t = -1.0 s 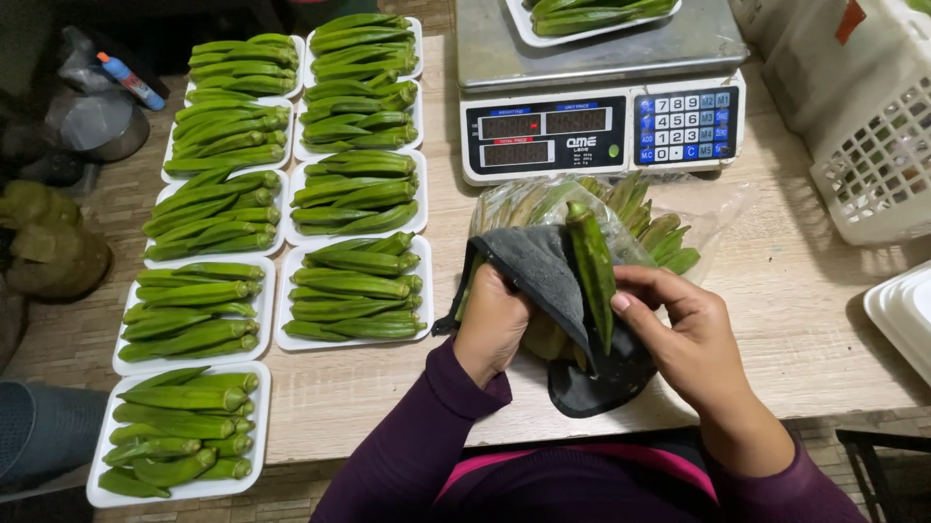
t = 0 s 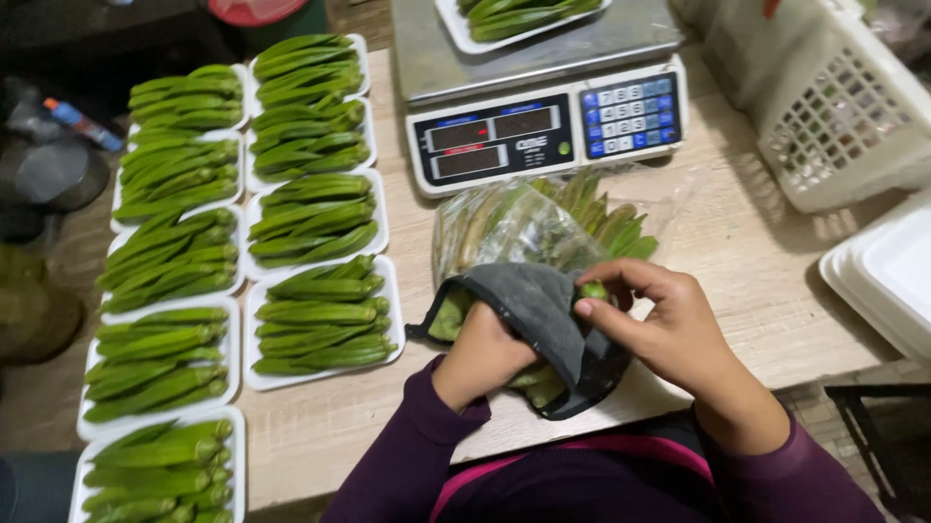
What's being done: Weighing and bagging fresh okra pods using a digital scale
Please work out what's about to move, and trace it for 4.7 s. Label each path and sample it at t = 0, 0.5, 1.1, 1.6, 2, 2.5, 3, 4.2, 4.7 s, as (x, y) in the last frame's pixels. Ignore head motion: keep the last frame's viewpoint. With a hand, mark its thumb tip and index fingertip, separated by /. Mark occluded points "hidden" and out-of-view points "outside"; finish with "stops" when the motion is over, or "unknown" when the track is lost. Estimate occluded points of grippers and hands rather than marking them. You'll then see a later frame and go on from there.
gray and green cloth: (535, 331) (533, 358) (520, 356) (520, 356) (520, 356) (519, 362) (519, 366) (565, 368) (536, 356)
long bright green okra pod: (592, 295) (717, 199) (669, 221) (637, 236) (637, 236) (637, 236) (637, 236) hidden hidden
dark green okra pod: hidden hidden hidden (627, 267) (631, 267) (699, 232) (679, 195) (658, 229) (623, 237)
left hand: (539, 315)/(539, 291) (509, 342)/(514, 319) (432, 331)/(420, 298) (436, 353)/(424, 329) (434, 366)/(424, 337) (475, 380)/(475, 354) (474, 386)/(461, 353) (538, 312)/(582, 281) (478, 349)/(453, 321)
right hand: (575, 307)/(578, 278) (767, 177)/(776, 152) (604, 236)/(616, 217) (662, 274)/(658, 262) (652, 283)/(648, 251) (716, 237)/(720, 230) (669, 203)/(697, 203) (662, 278)/(643, 244) (642, 269)/(605, 247)

